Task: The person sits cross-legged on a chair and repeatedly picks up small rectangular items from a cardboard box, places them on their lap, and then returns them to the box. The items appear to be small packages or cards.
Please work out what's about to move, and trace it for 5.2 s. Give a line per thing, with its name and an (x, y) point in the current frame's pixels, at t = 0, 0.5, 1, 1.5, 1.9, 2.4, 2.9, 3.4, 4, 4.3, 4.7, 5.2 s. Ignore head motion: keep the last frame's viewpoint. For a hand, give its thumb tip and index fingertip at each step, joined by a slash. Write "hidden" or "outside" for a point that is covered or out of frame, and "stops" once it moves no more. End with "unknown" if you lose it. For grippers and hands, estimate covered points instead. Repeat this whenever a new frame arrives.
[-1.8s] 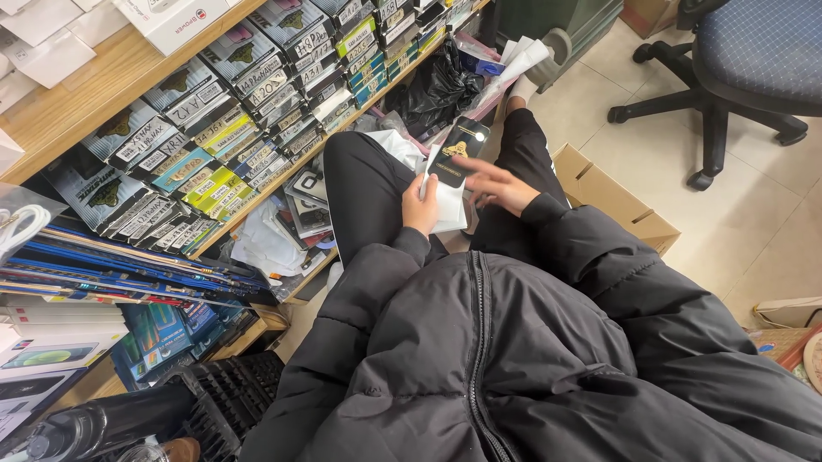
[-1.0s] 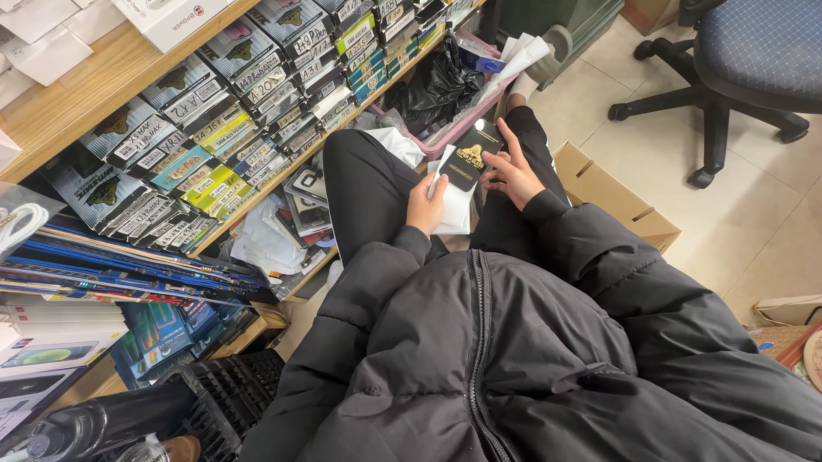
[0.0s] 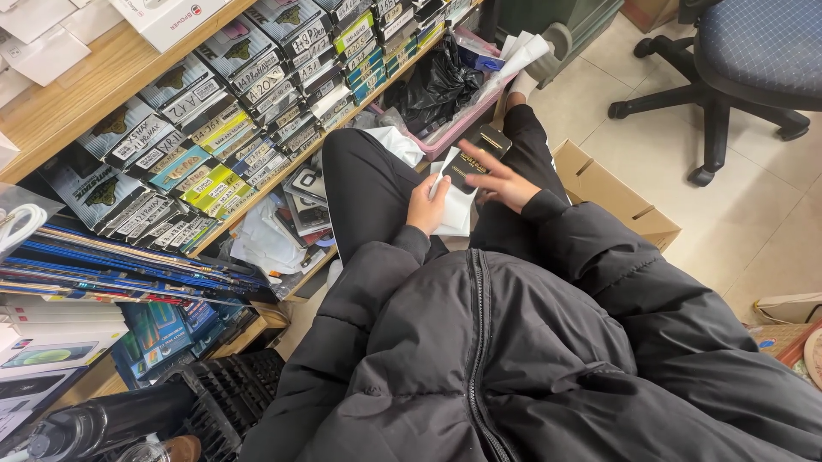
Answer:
black screen protector with gold logo: (477, 157) (477, 159) (469, 152) (463, 150) (459, 145) (470, 155) (472, 161) (474, 160) (478, 151) (475, 159) (491, 138) (471, 154)
right hand: (467, 177)/(464, 141) (485, 151)/(495, 119) (460, 188)/(446, 167) (473, 169)/(472, 137) (469, 176)/(456, 160) (458, 191)/(443, 165) (473, 160)/(483, 124) (481, 151)/(487, 126) (481, 154)/(479, 148) (477, 155)/(479, 154) (496, 140)/(497, 134) (481, 158)/(479, 144)

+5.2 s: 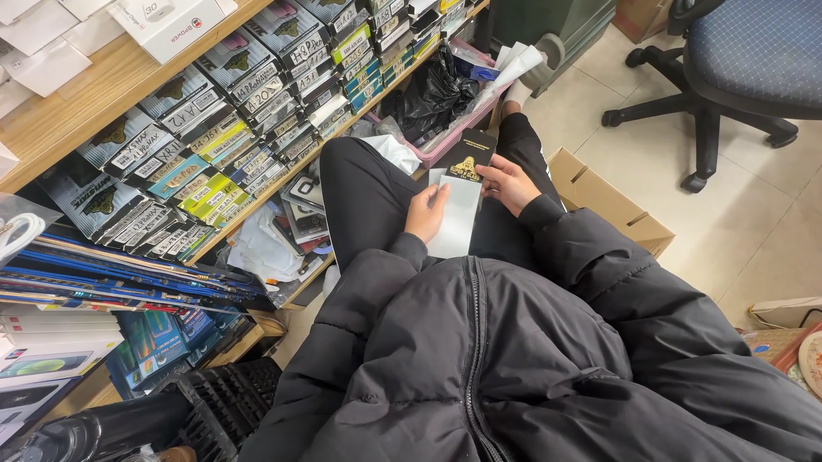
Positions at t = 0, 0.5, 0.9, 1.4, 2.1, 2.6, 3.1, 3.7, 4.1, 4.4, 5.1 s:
white translucent sleeve: (455, 216) (456, 216) (451, 212) (592, 139) hidden hidden hidden hidden hidden hidden hidden
left hand: (451, 184)/(447, 186) (452, 184)/(447, 184) (447, 180)/(443, 182) (440, 190)/(455, 191) (444, 194)/(458, 198) (445, 194)/(459, 198) (442, 206)/(454, 196) (458, 198)/(454, 180) (465, 192)/(453, 187) (468, 194)/(453, 192) (460, 193)/(453, 193)
right hand: (477, 167)/(475, 154) (478, 163)/(472, 148) (464, 185)/(457, 174) (613, 156)/(636, 132) (584, 277)/(583, 270) (575, 282)/(591, 284) (551, 186)/(563, 185) (478, 177)/(479, 168) (491, 158)/(487, 166) (482, 168)/(479, 178) (504, 152)/(502, 162)

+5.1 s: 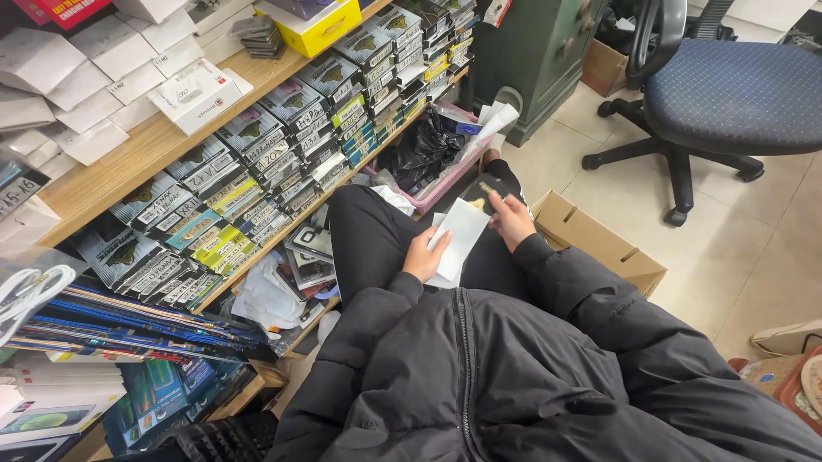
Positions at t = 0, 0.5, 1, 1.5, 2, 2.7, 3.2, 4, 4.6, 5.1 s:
black screen protector with gold logo: (482, 198) (503, 187) (470, 208) (465, 207) (467, 210) (464, 205) (457, 202) (453, 198) (461, 207) (467, 209)
white translucent sleeve: (459, 237) (449, 233) (453, 248) (451, 250) (453, 250) (450, 249) (447, 249) (444, 247) (448, 249) (452, 252)
left hand: (453, 231)/(447, 232) (440, 227)/(435, 229) (446, 227)/(444, 229) (445, 228)/(444, 230) (448, 226)/(445, 230) (446, 224)/(447, 234) (434, 221)/(437, 228) (433, 219)/(435, 225) (435, 224)/(438, 234) (449, 225)/(451, 235)
right hand: (490, 193)/(490, 202) (522, 174)/(515, 186) (487, 195)/(487, 198) (459, 220)/(446, 203) (480, 197)/(485, 173) (474, 202)/(484, 174) (461, 228)/(450, 210) (461, 234)/(448, 230) (458, 229)/(452, 194) (475, 204)/(484, 174)

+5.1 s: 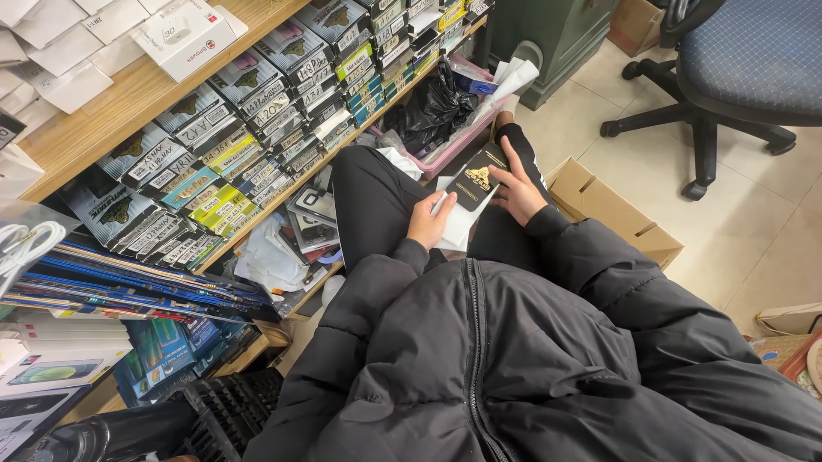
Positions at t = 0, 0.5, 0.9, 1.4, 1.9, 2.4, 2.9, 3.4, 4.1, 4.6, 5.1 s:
black screen protector with gold logo: (478, 176) (481, 174) (478, 175) (476, 178) (468, 167) (468, 170) (465, 167) (461, 164) (474, 172) (482, 180) (479, 177)
left hand: (459, 192)/(460, 203) (456, 195)/(458, 202) (451, 193)/(452, 203) (458, 191)/(458, 200) (441, 190)/(443, 199) (442, 189)/(442, 195) (441, 188)/(443, 194) (438, 187)/(440, 194) (449, 191)/(449, 198) (459, 195)/(457, 197) (455, 196)/(455, 202)
right hand: (488, 171)/(499, 139) (465, 205)/(451, 179) (479, 182)/(483, 147) (483, 173)/(491, 141) (465, 203)/(451, 181) (469, 193)/(464, 163) (472, 189)/(462, 173) (467, 209)/(452, 190) (469, 195)/(466, 162) (486, 171)/(497, 140) (475, 182)/(474, 152)

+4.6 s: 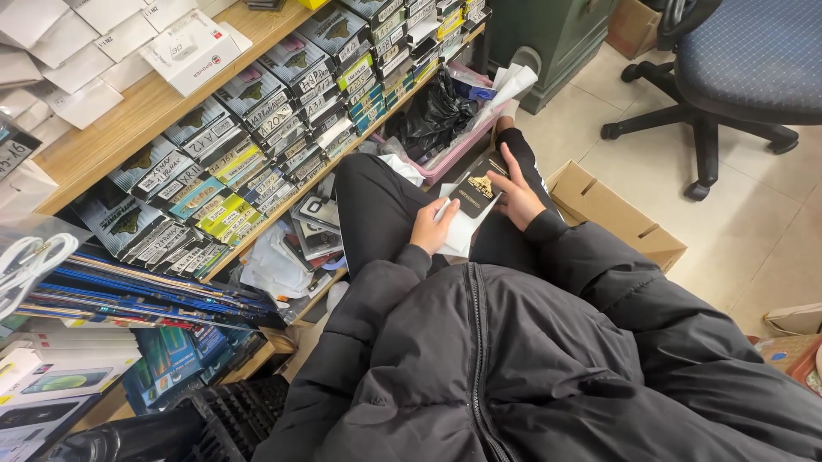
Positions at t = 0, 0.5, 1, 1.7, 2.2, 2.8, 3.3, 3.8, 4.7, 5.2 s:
black screen protector with gold logo: (482, 185) (479, 181) (476, 179) (466, 173) (464, 171) (463, 171) (472, 176) (478, 184) (468, 174) (466, 173)
left hand: (459, 199)/(458, 202) (456, 201)/(456, 206) (452, 197)/(455, 201) (442, 193)/(439, 195) (445, 190)/(439, 192) (444, 190)/(439, 192) (450, 199)/(451, 201) (456, 196)/(455, 199) (444, 194)/(443, 198) (446, 191)/(445, 194)
right hand: (486, 175)/(496, 145) (475, 186)/(474, 157) (461, 213)/(449, 188) (465, 211)/(452, 189) (469, 198)/(463, 169) (483, 176)/(478, 161) (464, 211)/(452, 183) (483, 176)/(495, 143) (469, 199)/(465, 166) (480, 180)/(473, 165)

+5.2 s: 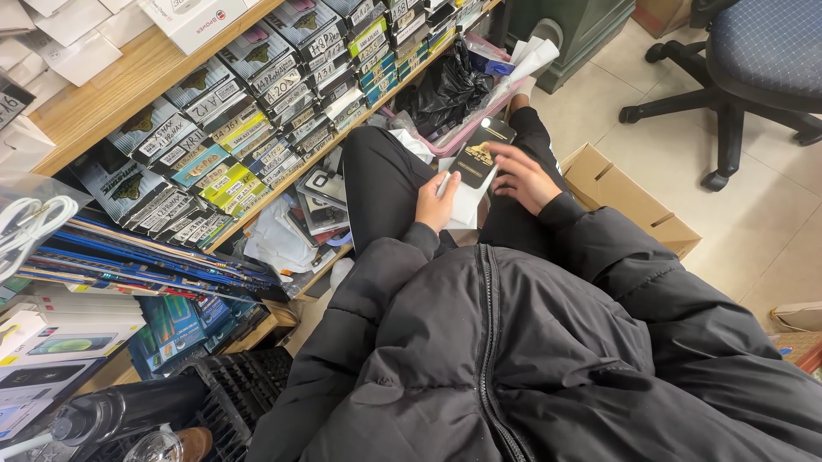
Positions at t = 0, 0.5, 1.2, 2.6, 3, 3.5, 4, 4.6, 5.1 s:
black screen protector with gold logo: (482, 153) (473, 150) (489, 157) (500, 156) (514, 142) (499, 152) (494, 159) hidden hidden
white translucent sleeve: (466, 200) (463, 200) (470, 205) (477, 208) (478, 205) (475, 203) (474, 203) (476, 199) (630, 170)
left hand: (459, 170)/(456, 174) (452, 171)/(449, 174) (463, 176)/(460, 178) (469, 180)/(470, 185) (473, 185)/(472, 192) (466, 181)/(467, 190) (465, 183)/(465, 192) (464, 176)/(467, 183) (459, 192)/(472, 189)
right hand: (496, 161)/(489, 144) (480, 192)/(467, 171) (482, 177)/(477, 149) (504, 148)/(502, 155) (523, 141)/(519, 143) (503, 152)/(500, 154) (502, 154)/(507, 135) (491, 172)/(488, 156) (648, 185)/(668, 170)

